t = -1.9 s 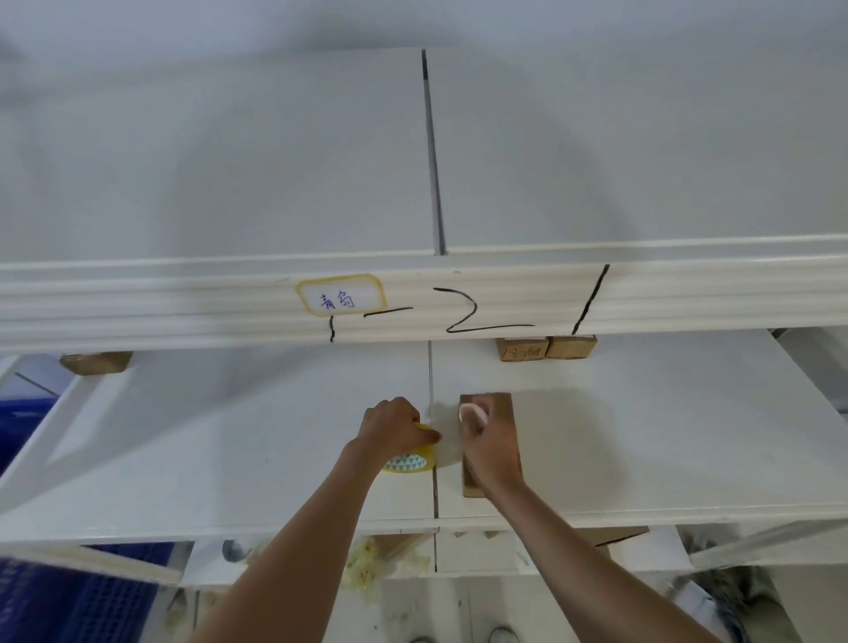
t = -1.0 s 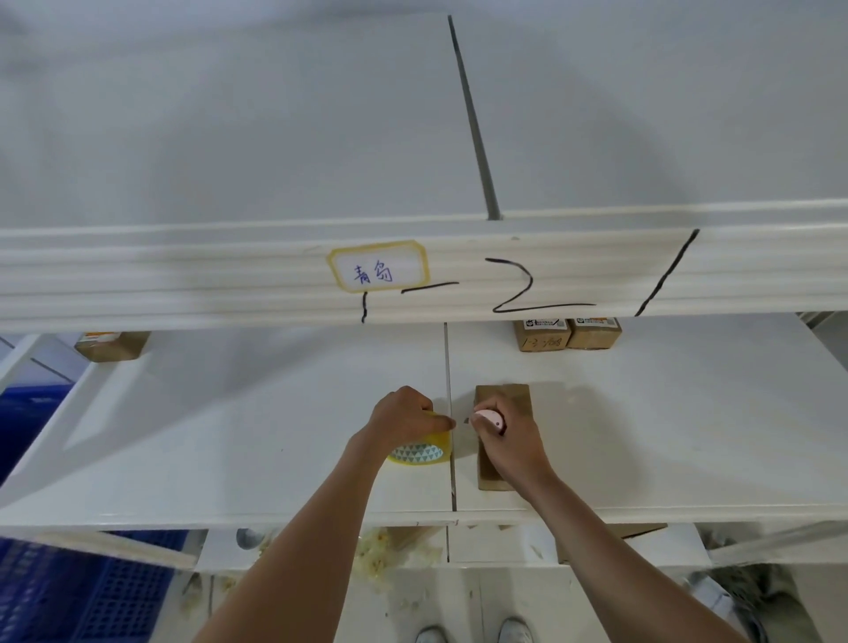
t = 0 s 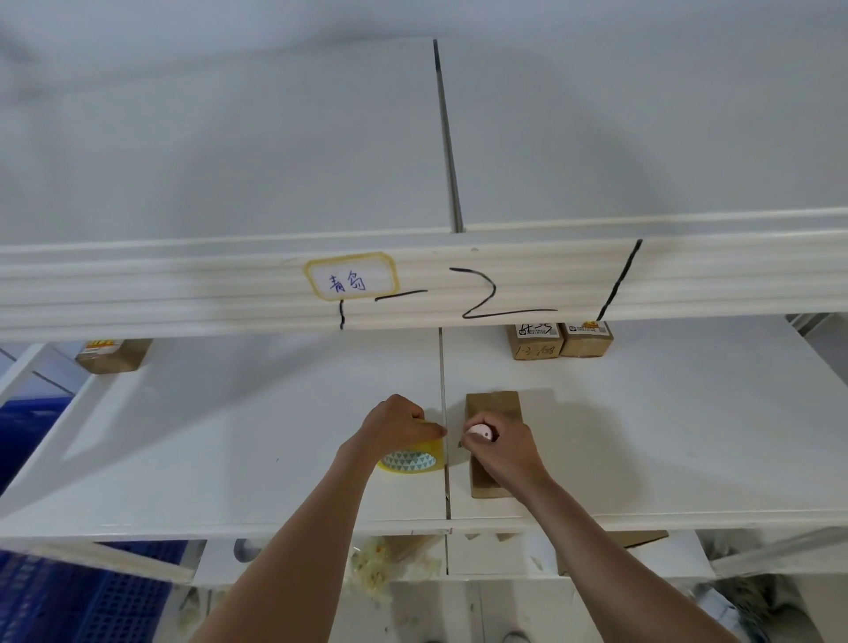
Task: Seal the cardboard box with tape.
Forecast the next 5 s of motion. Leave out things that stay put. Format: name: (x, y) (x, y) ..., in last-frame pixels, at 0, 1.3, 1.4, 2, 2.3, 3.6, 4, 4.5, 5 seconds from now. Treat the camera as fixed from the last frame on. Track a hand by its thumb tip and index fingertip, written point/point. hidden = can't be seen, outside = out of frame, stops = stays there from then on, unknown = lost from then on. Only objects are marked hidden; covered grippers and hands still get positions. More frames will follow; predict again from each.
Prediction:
yellow tape roll: (411, 456) (410, 456) (409, 456) (410, 457) (380, 462) (421, 465) (419, 484) (390, 502) (331, 547)
small pink cutter: (480, 432) (488, 424) (487, 424) (490, 425) (493, 425) (568, 451) stops
left hand: (443, 427)/(419, 437) (450, 422)/(435, 425) (451, 423)/(441, 428) (450, 435)/(451, 437) (423, 435)/(425, 438) (411, 412)/(421, 415) (414, 434)/(421, 436) (392, 469)/(396, 454) (339, 497)/(344, 493)
right hand: (462, 438)/(462, 435) (484, 415)/(478, 418) (485, 414)/(480, 419) (484, 419)/(481, 424) (490, 416)/(485, 422) (417, 420)/(430, 409) (422, 434)/(421, 438) (405, 451)/(397, 461) (359, 480)/(345, 491)

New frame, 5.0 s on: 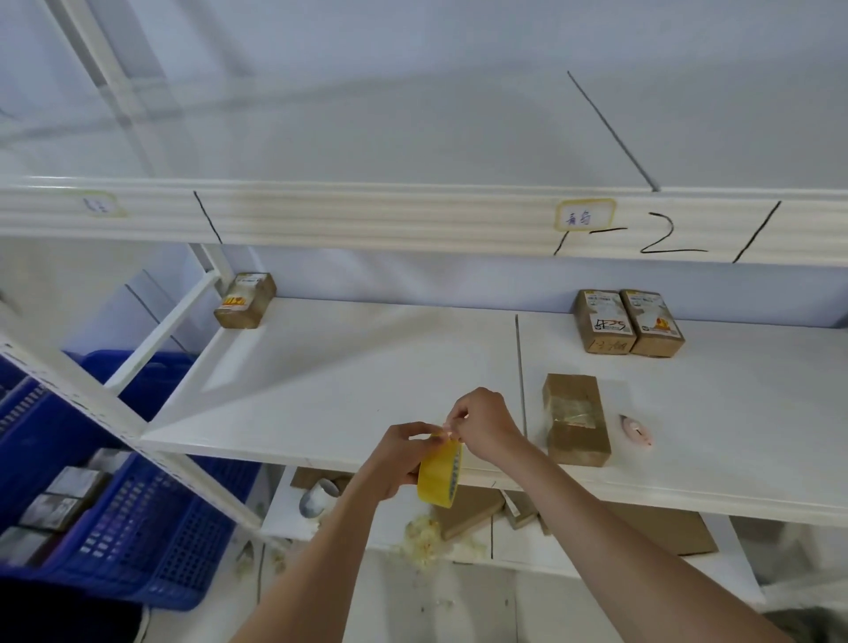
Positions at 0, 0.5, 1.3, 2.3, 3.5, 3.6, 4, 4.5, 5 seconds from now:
yellow tape roll: (440, 472) (420, 498) (414, 505) (423, 502) stops
left hand: (445, 436)/(447, 434) (431, 456)/(426, 463) (428, 465)/(414, 487) (400, 444)/(392, 457) (542, 416)/(542, 413) (546, 417)/(542, 416) (550, 414)/(542, 426) (538, 423)/(540, 421) (541, 416)/(552, 427)
right hand: (463, 424)/(451, 431) (435, 435)/(434, 437) (435, 450)/(432, 450) (463, 420)/(459, 424) (577, 422)/(599, 412) (572, 420)/(596, 414) (573, 419)/(596, 412) (574, 420)/(599, 412) (569, 421)/(591, 432)

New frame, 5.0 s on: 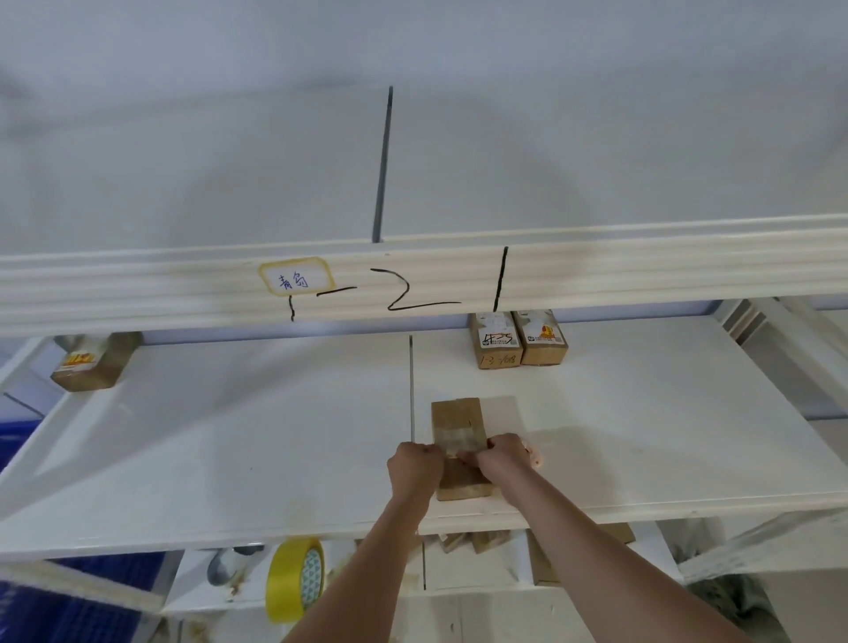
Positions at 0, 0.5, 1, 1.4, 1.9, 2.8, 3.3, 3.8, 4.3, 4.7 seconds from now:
cardboard box with shipping label: (461, 447) (443, 422) (422, 417) (403, 421) (393, 414) (368, 425) (374, 415) (348, 418) (356, 423) (382, 467)
left hand: (425, 450)/(434, 463) (440, 413)/(434, 415) (418, 402)/(417, 409) (395, 381)/(396, 391) (391, 404)/(392, 401) (369, 450)/(362, 413) (368, 415)/(361, 394) (335, 426)/(346, 405) (354, 427)/(348, 416) (370, 459)/(358, 384)
right hand: (456, 451)/(481, 457) (444, 408)/(455, 409) (415, 395)/(417, 402) (402, 373)/(405, 386) (404, 365)/(398, 384) (369, 448)/(372, 441) (359, 444)/(397, 416) (348, 413)/(355, 416) (354, 419)/(357, 420) (374, 472)/(373, 426)

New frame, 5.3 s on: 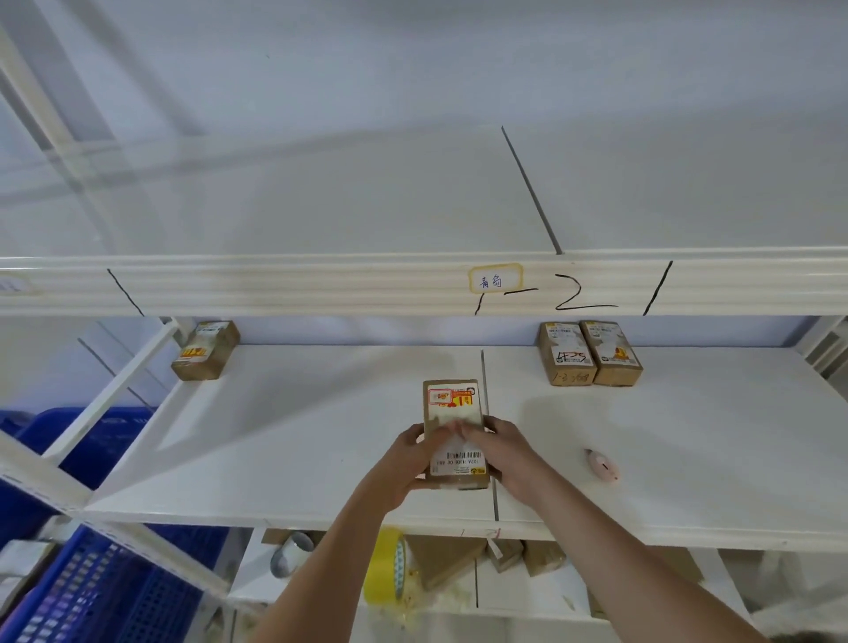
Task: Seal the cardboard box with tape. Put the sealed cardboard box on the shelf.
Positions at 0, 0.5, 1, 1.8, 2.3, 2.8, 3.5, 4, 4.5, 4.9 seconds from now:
cardboard box with shipping label: (454, 434) (407, 435) (404, 459) (349, 452) (290, 431) (248, 434) (241, 434) (242, 401) (241, 362) (237, 348)
left hand: (448, 423)/(446, 429) (395, 419)/(409, 432) (386, 452)/(356, 403) (331, 443)/(351, 467) (272, 418)/(286, 440) (228, 434)/(221, 414) (218, 473)/(220, 429) (211, 430)/(221, 403) (210, 398)/(214, 365) (213, 386)/(213, 355)
right hand: (453, 420)/(455, 420) (413, 414)/(409, 426) (384, 440)/(394, 432) (351, 433)/(349, 440) (289, 418)/(286, 417) (242, 413)/(267, 422) (215, 464)/(245, 422) (232, 424)/(238, 404) (239, 375)/(239, 373) (233, 384)/(242, 356)

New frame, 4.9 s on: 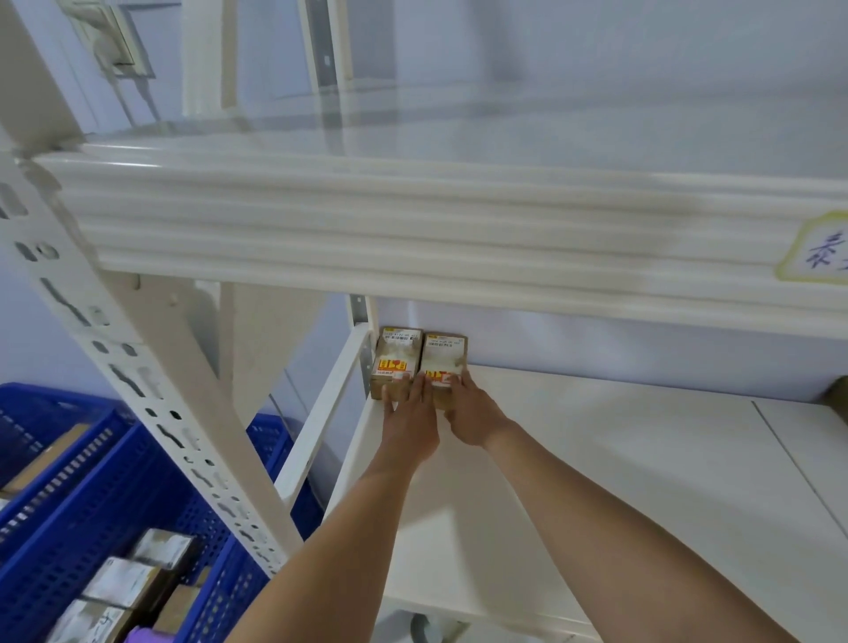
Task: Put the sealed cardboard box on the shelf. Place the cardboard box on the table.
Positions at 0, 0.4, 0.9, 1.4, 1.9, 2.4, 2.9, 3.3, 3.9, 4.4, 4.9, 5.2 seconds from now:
cardboard box with handwritten label: (839, 398) (839, 398) (839, 398) (839, 398) (839, 398) (839, 398) (839, 398) (839, 398) outside outside outside outside
left hand: (426, 413)/(423, 371) (427, 410)/(420, 367) (534, 429)/(524, 381) (836, 546)/(797, 476) outside outside outside outside outside outside outside outside
right hand: (449, 412)/(452, 376) (454, 409)/(451, 368) (557, 412)/(568, 375) outside outside outside outside outside outside outside outside outside

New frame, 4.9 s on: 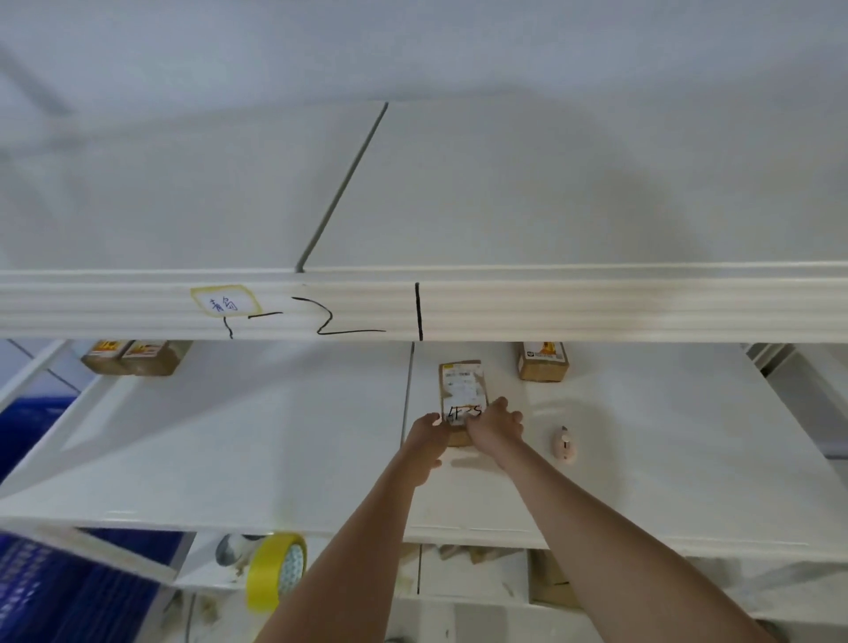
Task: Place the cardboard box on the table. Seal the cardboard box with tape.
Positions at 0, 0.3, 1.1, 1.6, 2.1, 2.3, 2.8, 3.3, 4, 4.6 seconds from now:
small pink cutter: (564, 444) (564, 444) (564, 444) (564, 444) (564, 444) (564, 444) (564, 444) (570, 433) (563, 431) (460, 378)
cardboard box with handwritten label: (464, 400) (446, 417) (372, 447) (407, 450) (428, 464) stops
left hand: (447, 425)/(441, 415) (434, 435)/(432, 442) (377, 438)/(373, 454) (389, 450)/(388, 448) (413, 470)/(402, 448) (416, 470)/(404, 446) (419, 464)/(407, 444) (391, 442)/(392, 433) (365, 446)/(370, 438) (275, 446)/(280, 445)
right hand: (469, 414)/(497, 405) (442, 431)/(480, 426) (376, 459)/(372, 436) (406, 448)/(429, 437) (431, 454)/(454, 444) (435, 457)/(457, 445) (439, 454)/(459, 448) (558, 439)/(585, 442) (539, 454)/(557, 449) (435, 397)/(442, 384)

